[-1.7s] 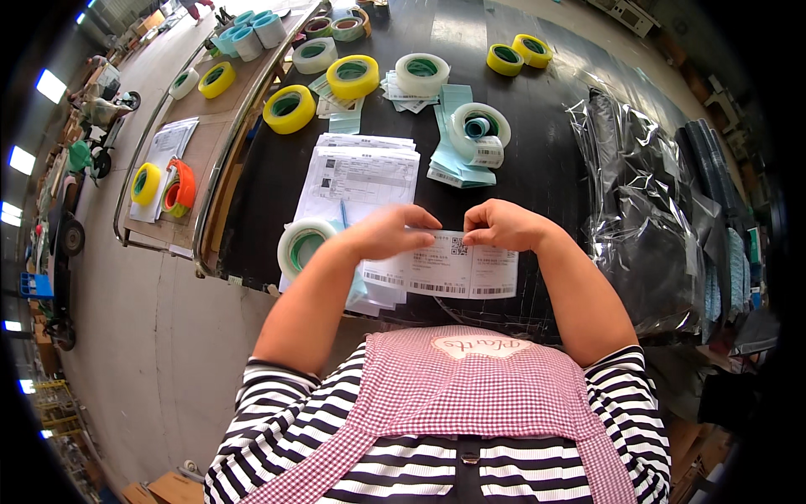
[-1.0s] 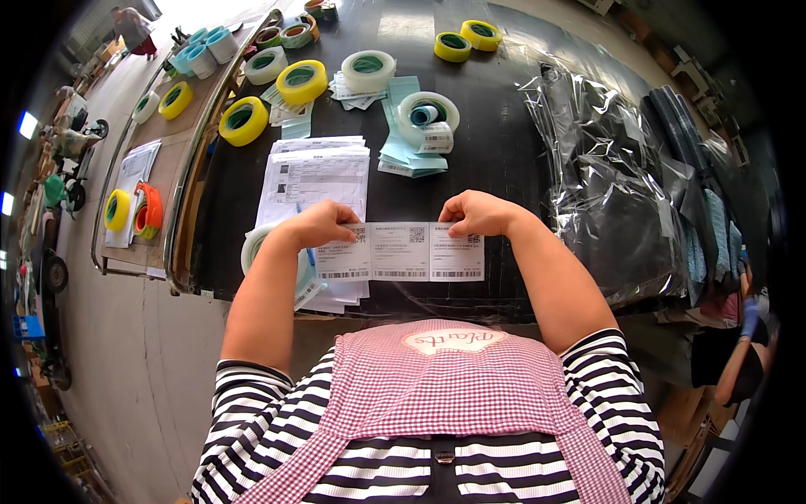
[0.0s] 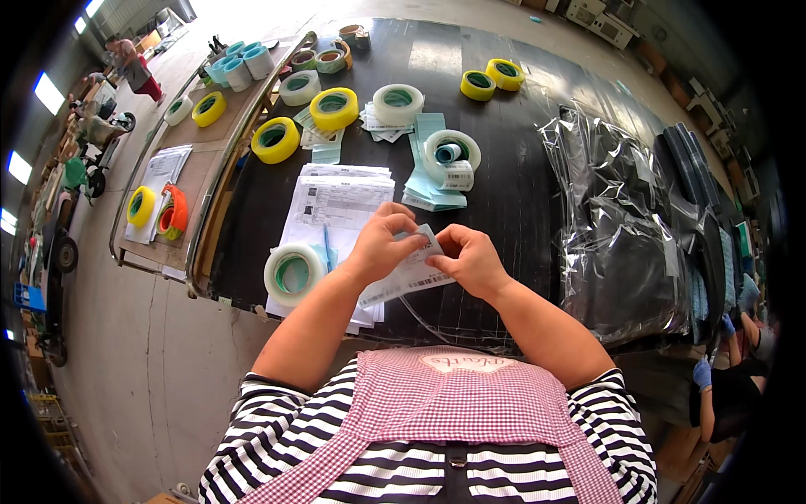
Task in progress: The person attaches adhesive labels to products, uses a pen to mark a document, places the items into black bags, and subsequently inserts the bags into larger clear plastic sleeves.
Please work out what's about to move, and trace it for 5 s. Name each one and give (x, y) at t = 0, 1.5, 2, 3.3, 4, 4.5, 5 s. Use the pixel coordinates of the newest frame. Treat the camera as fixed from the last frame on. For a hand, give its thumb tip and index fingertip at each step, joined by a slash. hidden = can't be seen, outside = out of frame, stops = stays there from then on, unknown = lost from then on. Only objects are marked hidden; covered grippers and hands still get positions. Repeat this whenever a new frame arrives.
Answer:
label strip with blue backing: (398, 275) (395, 261) (397, 261) (396, 250) (365, 265) stops
white shipping label: (426, 260) (444, 251) (444, 253) (512, 184) (412, 163) (358, 160) (365, 165)
clear tape roll with green core: (295, 273) (295, 273) (295, 273) (295, 273) (294, 271) (300, 266) (312, 263)
left hand: (417, 239)/(415, 232) (381, 246)/(363, 246) (373, 248)/(361, 249) (377, 242)/(352, 246) (327, 295)/(313, 282) (329, 291)/(319, 274) (340, 292)/(329, 271)
right hand: (431, 258)/(432, 251) (458, 239)/(457, 240) (462, 240)/(460, 242) (511, 233)/(507, 196) (391, 243)/(404, 180) (374, 236)/(370, 174) (374, 238)/(370, 180)

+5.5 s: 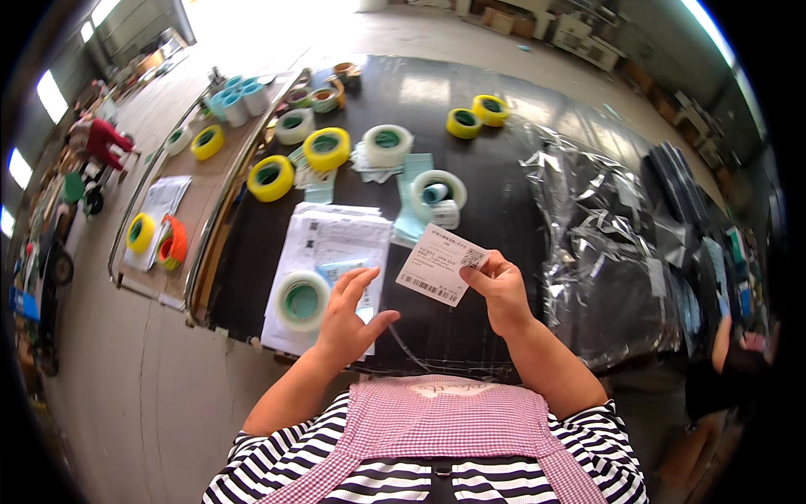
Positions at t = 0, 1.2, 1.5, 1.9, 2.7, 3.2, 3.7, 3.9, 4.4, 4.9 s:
white shipping label: (441, 265) (678, 243) (635, 227) (612, 231) (615, 241) (605, 238) (625, 250) (628, 286) (591, 317) (627, 301)
black package in clear plastic sleeve: (604, 249) (604, 249) (604, 249) (604, 249) (604, 249) (599, 250) (609, 282) (602, 307) (589, 332) (624, 363)
left hand: (395, 311)/(375, 271) (618, 352)/(635, 327) (619, 353)/(637, 327) (629, 322)/(633, 291) (612, 261)/(597, 222) (539, 178)/(516, 192) (551, 224)/(544, 228) (569, 328)/(557, 341) (534, 204)/(513, 199) (607, 246)/(597, 233)
right hand: (463, 270)/(469, 264) (682, 254)/(681, 247) (649, 235)/(645, 213) (624, 233)/(624, 214) (624, 258)/(624, 230) (677, 330)/(656, 335) (649, 340)/(632, 333) (666, 349)/(652, 342) (649, 377)/(633, 371) (657, 426)/(647, 411)

